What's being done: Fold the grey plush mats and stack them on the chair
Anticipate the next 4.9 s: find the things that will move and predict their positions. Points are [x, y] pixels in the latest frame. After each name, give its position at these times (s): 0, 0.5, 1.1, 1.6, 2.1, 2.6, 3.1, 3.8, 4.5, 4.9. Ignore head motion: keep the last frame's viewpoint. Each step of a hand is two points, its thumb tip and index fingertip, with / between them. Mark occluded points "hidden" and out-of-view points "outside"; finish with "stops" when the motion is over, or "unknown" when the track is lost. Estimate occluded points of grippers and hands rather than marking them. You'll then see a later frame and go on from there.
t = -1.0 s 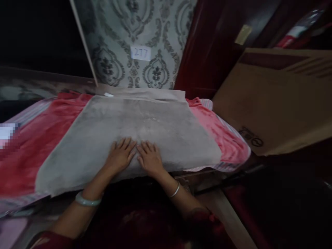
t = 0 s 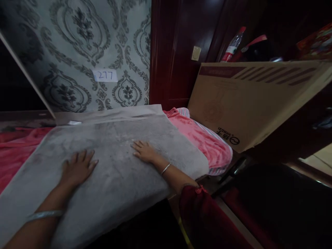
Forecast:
right hand: [136, 151]/[133, 146] [170, 131]/[172, 128] [176, 128]/[177, 127] [176, 142]/[178, 137] [142, 154]/[141, 145] [140, 159]/[140, 151] [139, 160]/[139, 151] [141, 151]/[141, 144] [136, 143]/[136, 138] [135, 142]/[136, 138]

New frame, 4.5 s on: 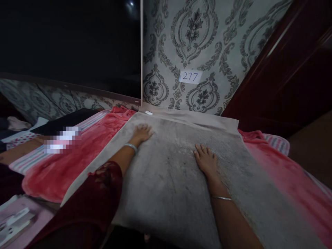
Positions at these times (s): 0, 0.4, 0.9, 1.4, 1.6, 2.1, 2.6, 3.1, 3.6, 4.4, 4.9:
right hand: [195, 152]/[196, 146] [195, 150]/[195, 145] [193, 143]/[192, 138] [193, 143]/[192, 137] [196, 140]/[196, 134] [226, 141]/[228, 138] [202, 144]/[201, 138] [202, 162]/[200, 152] [201, 192]/[198, 174] [166, 197]/[164, 179] [164, 184]/[163, 164]

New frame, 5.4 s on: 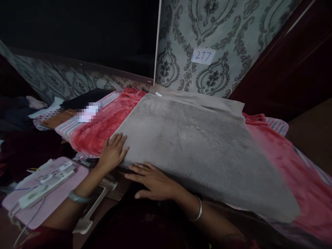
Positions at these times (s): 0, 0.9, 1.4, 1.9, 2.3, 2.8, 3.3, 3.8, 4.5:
left hand: [128, 146]/[126, 136] [118, 144]/[123, 138] [164, 141]/[166, 132] [163, 140]/[164, 132] [163, 140]/[164, 132] [163, 139]/[164, 131] [161, 138]/[163, 131] [194, 140]/[195, 130] [196, 144]/[197, 135]
right hand: [131, 199]/[125, 174] [127, 186]/[122, 173] [170, 157]/[169, 144] [192, 156]/[193, 144] [232, 165]/[233, 156] [189, 159]/[189, 144] [214, 150]/[216, 141] [219, 149]/[219, 140] [269, 154]/[267, 155]

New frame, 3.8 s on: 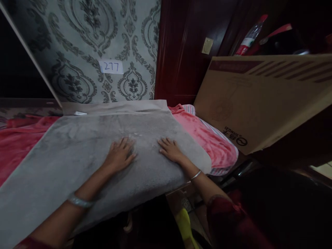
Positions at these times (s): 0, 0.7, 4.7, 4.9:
left hand: [133, 155]/[133, 143] [138, 156]/[138, 147] [68, 141]/[62, 134] [100, 141]/[99, 135]
right hand: [159, 150]/[158, 142] [190, 135]/[191, 136] [157, 126]/[159, 122] [140, 136]/[140, 131]

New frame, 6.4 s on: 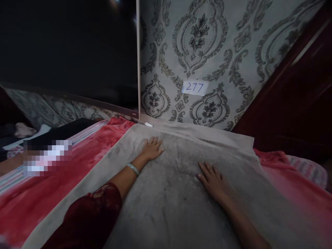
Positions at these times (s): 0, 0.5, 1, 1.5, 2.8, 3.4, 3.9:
left hand: [164, 148]/[162, 141] [164, 147]/[164, 139] [164, 145]/[163, 138] [183, 154]/[185, 144] [156, 140]/[155, 134] [165, 152]/[166, 141] [141, 143]/[140, 137]
right hand: [198, 171]/[198, 162] [187, 151]/[186, 144] [236, 158]/[238, 153] [202, 159]/[201, 150] [231, 155]/[232, 148] [192, 171]/[188, 158] [191, 169]/[187, 159]

